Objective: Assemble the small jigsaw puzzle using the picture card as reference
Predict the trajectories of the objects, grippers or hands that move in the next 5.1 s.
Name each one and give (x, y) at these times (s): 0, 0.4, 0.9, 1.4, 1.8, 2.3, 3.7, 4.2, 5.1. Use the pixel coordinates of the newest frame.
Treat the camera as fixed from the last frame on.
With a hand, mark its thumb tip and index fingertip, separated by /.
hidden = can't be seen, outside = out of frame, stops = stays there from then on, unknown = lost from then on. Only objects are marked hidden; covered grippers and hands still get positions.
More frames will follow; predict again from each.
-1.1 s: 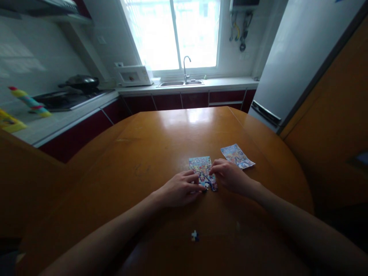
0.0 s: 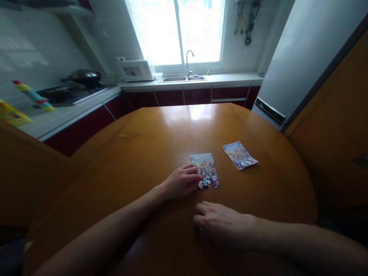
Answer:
blue and white jigsaw piece: (201, 213) (205, 199) (209, 185) (208, 184) (209, 184) hidden hidden hidden hidden
left hand: (200, 182)/(203, 184) (200, 182)/(203, 185) (202, 190)/(209, 190) (201, 189)/(208, 190) (202, 190)/(209, 189) (206, 195)/(213, 186) (202, 188)/(209, 170) (200, 180)/(205, 164) (199, 182)/(205, 162)
right hand: (203, 233)/(201, 231) (210, 205)/(209, 214) (214, 184)/(210, 188) (212, 183)/(209, 187) (213, 177)/(209, 180) (213, 171)/(209, 174) (211, 168)/(215, 175) (212, 162)/(216, 172) (223, 152)/(226, 144)

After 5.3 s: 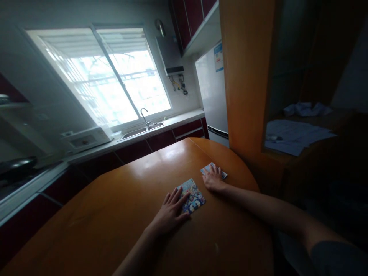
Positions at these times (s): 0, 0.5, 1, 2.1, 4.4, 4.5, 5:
small cartoon jigsaw puzzle: (190, 196) (211, 175) stops
reference picture card: (214, 172) (230, 163) stops
left hand: (189, 215)/(189, 193) (213, 188)/(210, 173) (186, 193)/(183, 181) (168, 225)/(163, 210) (169, 179)/(171, 170) (191, 180)/(190, 172) (223, 173)/(216, 166)
right hand: (203, 176)/(204, 169) (222, 163)/(223, 158) (197, 186)/(192, 178) (169, 224)/(165, 210) (220, 146)/(215, 142) (223, 147)/(217, 146) (227, 163)/(226, 158)

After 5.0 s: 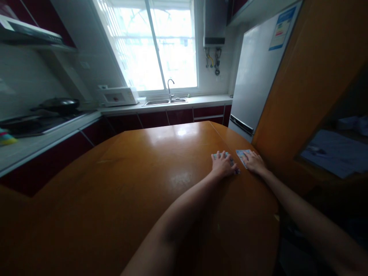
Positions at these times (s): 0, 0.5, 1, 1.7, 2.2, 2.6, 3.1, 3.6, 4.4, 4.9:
small cartoon jigsaw puzzle: (225, 163) (207, 167) (167, 202) (171, 212) stops
reference picture card: (248, 159) (237, 160) (196, 169) (194, 170) stops
left hand: (238, 165)/(232, 156) (223, 172)/(219, 161) (178, 203)/(179, 191) (169, 189)/(167, 189) (170, 186)/(172, 188) (167, 185)/(170, 184) (167, 184)/(170, 178) (155, 184)/(162, 173) (161, 180)/(164, 178) (175, 198)/(174, 190)
right hand: (244, 157)/(244, 152) (233, 159)/(233, 154) (190, 170)/(189, 163) (172, 194)/(168, 186) (174, 187)/(172, 189) (179, 181)/(175, 182) (177, 179)/(178, 181) (183, 178)/(180, 175) (179, 181)/(181, 181) (175, 197)/(176, 193)

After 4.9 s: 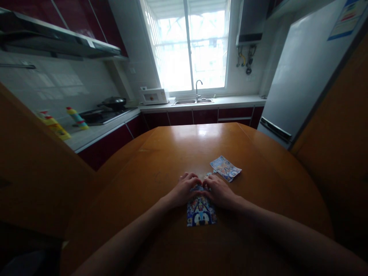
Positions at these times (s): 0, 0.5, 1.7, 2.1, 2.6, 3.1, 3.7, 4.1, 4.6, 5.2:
left hand: (203, 193)/(202, 185) (204, 191)/(204, 192) (191, 181)/(190, 179) (194, 186)/(196, 185) (199, 189)/(202, 191) (201, 190)/(203, 187) (200, 189)/(202, 189) (198, 185)/(200, 184) (195, 179)/(196, 178) (199, 181)/(202, 177)
right hand: (203, 192)/(204, 188) (205, 193)/(204, 189) (203, 189)/(205, 186) (202, 212)/(205, 194) (210, 192)/(207, 195) (205, 188)/(205, 190) (206, 185)/(203, 190) (209, 181)/(206, 181) (213, 175)/(211, 175) (202, 181)/(200, 179)

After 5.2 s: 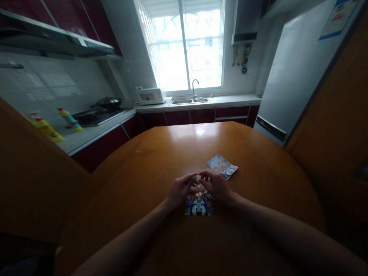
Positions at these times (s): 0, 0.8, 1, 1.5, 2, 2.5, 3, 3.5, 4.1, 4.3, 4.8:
left hand: (196, 181)/(199, 176) (190, 175)/(190, 176) (185, 173)/(186, 175) (191, 189)/(189, 187) (189, 186)/(190, 185) (193, 187)/(196, 187) (195, 182)/(195, 183) (191, 183)/(191, 184) (188, 189)/(189, 190) (192, 187)/(192, 189) (194, 189)/(197, 188)
right hand: (199, 181)/(198, 179) (206, 172)/(206, 176) (214, 174)/(218, 180) (213, 174)/(214, 178) (199, 191)/(195, 192) (198, 187)/(196, 185) (200, 181)/(199, 185) (201, 182)/(201, 183) (201, 182)/(201, 185) (195, 191)/(196, 187) (204, 184)/(203, 186)

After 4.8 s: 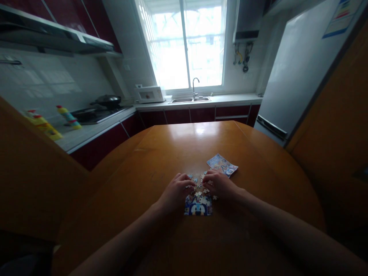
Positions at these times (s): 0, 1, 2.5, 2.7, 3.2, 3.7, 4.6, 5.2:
left hand: (194, 188)/(196, 188) (204, 202)/(203, 200) (196, 197)/(195, 198) (190, 215)/(195, 199) (187, 217)/(191, 200) (187, 219)/(190, 204) (196, 198)/(195, 202) (195, 187)/(200, 188)
right hand: (204, 184)/(203, 186) (207, 177)/(206, 180) (223, 191)/(221, 194) (220, 179)/(221, 183) (206, 208)/(204, 200) (211, 189)/(208, 193) (202, 195)/(202, 199) (204, 190)/(202, 194)

